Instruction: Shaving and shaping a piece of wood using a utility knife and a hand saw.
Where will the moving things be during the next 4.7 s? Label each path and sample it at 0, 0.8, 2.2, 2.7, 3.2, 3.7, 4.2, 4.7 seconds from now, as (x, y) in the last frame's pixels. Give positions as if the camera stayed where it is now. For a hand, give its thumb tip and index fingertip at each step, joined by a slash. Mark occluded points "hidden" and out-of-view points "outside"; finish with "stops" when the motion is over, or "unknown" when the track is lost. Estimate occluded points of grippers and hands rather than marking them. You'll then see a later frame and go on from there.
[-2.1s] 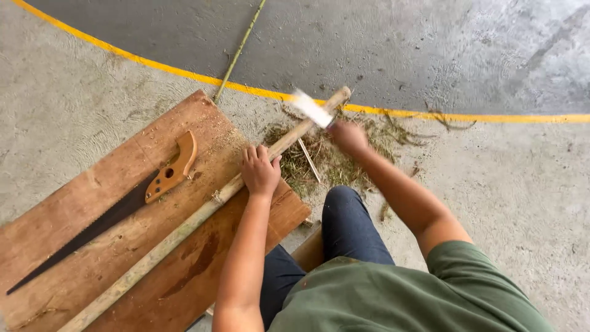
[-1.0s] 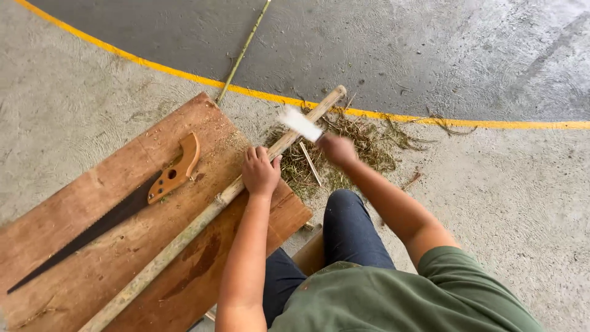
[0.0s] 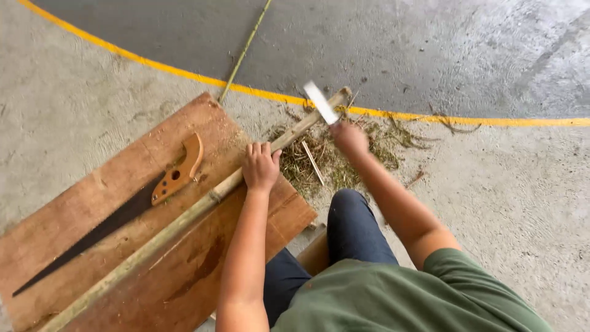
black-handled knife: (325, 109) (325, 107) (309, 118) (337, 94) (297, 123) (317, 114) (317, 105) (294, 144)
right hand: (333, 124)/(335, 132) (332, 120)/(338, 130) (321, 134)/(326, 137) (340, 109)/(346, 125) (313, 137)/(321, 139) (326, 125)/(324, 133) (329, 122)/(334, 129) (308, 151)/(318, 150)

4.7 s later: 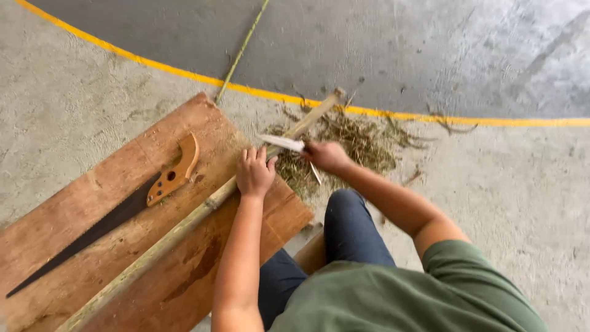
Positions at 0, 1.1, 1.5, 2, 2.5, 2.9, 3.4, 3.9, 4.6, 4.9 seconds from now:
long bamboo pole: (203, 211) (205, 213) (207, 215) (206, 213) (211, 209) (212, 210) (212, 210) (199, 217) (190, 231) (190, 229)
black-handled knife: (289, 145) (321, 119) (341, 97) (321, 124) (292, 149) (318, 126) (303, 142) (336, 101) (263, 151) (283, 128)
left hand: (276, 156)/(263, 147) (279, 156)/(267, 151) (280, 156)/(267, 150) (281, 157)/(267, 147) (281, 157)/(271, 150) (282, 157)/(272, 151) (281, 153)/(269, 149) (271, 165)/(261, 157) (247, 172)/(236, 165) (248, 171)/(237, 165)
right hand: (304, 153)/(314, 151) (329, 130)/(331, 132) (349, 120)/(348, 117) (329, 137)/(333, 142) (308, 156)/(317, 159) (329, 135)/(334, 135) (323, 142)/(334, 143) (341, 114)/(354, 118) (276, 160)/(287, 157) (302, 133)/(308, 129)

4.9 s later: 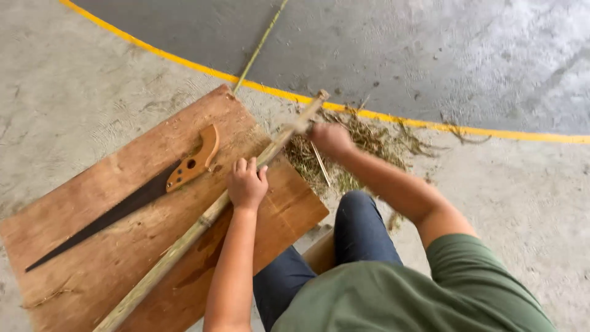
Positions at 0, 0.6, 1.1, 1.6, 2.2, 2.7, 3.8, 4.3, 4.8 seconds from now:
black-handled knife: (301, 128) (302, 133) (326, 89) (306, 125) (305, 125) (290, 145) (279, 146) (282, 157) (324, 98)
right hand: (319, 134)/(325, 131) (313, 140)/(314, 140) (329, 106)/(342, 109) (318, 133)/(327, 136) (315, 136)/(326, 143) (305, 153)/(317, 154) (302, 142)/(306, 140) (298, 159)/(309, 159) (327, 128)/(326, 125)

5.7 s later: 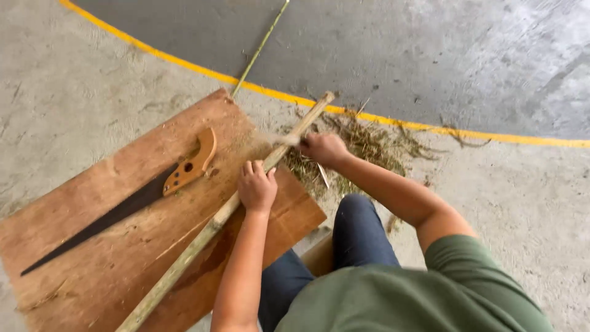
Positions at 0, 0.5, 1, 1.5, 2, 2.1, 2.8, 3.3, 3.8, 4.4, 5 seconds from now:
long bamboo pole: (219, 219) (221, 219) (225, 210) (221, 218) (211, 218) (207, 216) (203, 210) (211, 212) stops
black-handled knife: (289, 140) (312, 119) (334, 78) (310, 106) (381, 89) (361, 91) (331, 97) (332, 100) (300, 127) (318, 106) (304, 122)
right hand: (301, 143)/(310, 143) (304, 143)/(315, 142) (340, 92)/(356, 97) (320, 115)/(328, 123) (384, 103)/(390, 112) (368, 110)/(374, 117) (337, 114)/(347, 125) (337, 115)/(345, 132) (318, 142)/(323, 145) (331, 126)/(335, 131) (321, 139)/(325, 142)

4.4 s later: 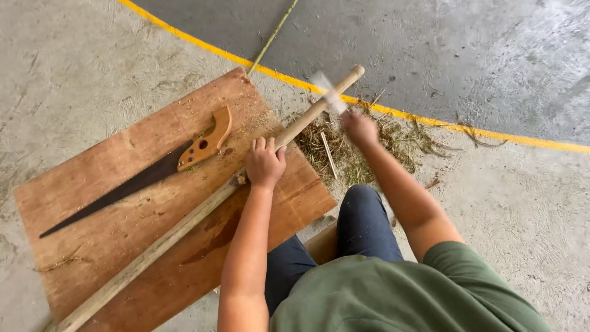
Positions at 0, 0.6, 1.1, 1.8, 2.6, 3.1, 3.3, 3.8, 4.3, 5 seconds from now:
long bamboo pole: (221, 194) (225, 195) (224, 191) (226, 194) (229, 192) (233, 195) (231, 197) (222, 200) (218, 193) (217, 195)
black-handled knife: (334, 99) (319, 114) (297, 145) (320, 125) (346, 106) (359, 97) (311, 139) (338, 113) (352, 97) (326, 123)
left hand: (283, 148)/(272, 143) (285, 147)/(274, 144) (283, 148)/(271, 143) (285, 150)/(273, 145) (293, 157)/(283, 147) (293, 159)/(282, 150) (293, 158)/(281, 151) (291, 153)/(280, 146) stops
right hand: (345, 120)/(348, 125) (334, 132)/(338, 135) (319, 147)/(325, 149) (331, 139)/(339, 143) (353, 126)/(357, 134) (375, 132)/(372, 123) (326, 154)/(334, 153) (347, 132)/(350, 141) (351, 123)/(356, 134) (335, 140)/(340, 147)

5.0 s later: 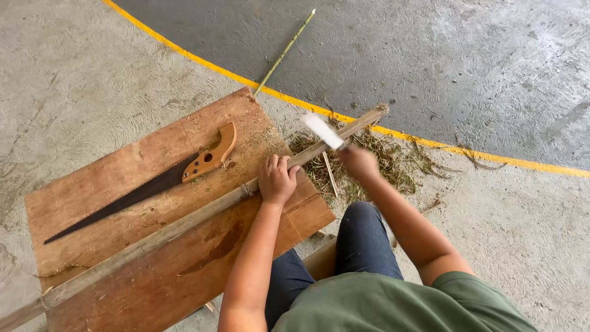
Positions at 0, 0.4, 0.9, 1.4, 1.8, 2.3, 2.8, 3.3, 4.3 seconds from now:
black-handled knife: (329, 136) (312, 156) (346, 126) (373, 114) (375, 113) (363, 113) (332, 127) (311, 159) (371, 110)
right hand: (337, 153)/(342, 160) (330, 163)/(337, 169) (363, 150)/(364, 141) (371, 133)/(373, 147) (368, 140)/(369, 143) (361, 135)/(366, 148) (341, 141)/(345, 151) (326, 172)/(335, 179) (379, 139)/(378, 131)

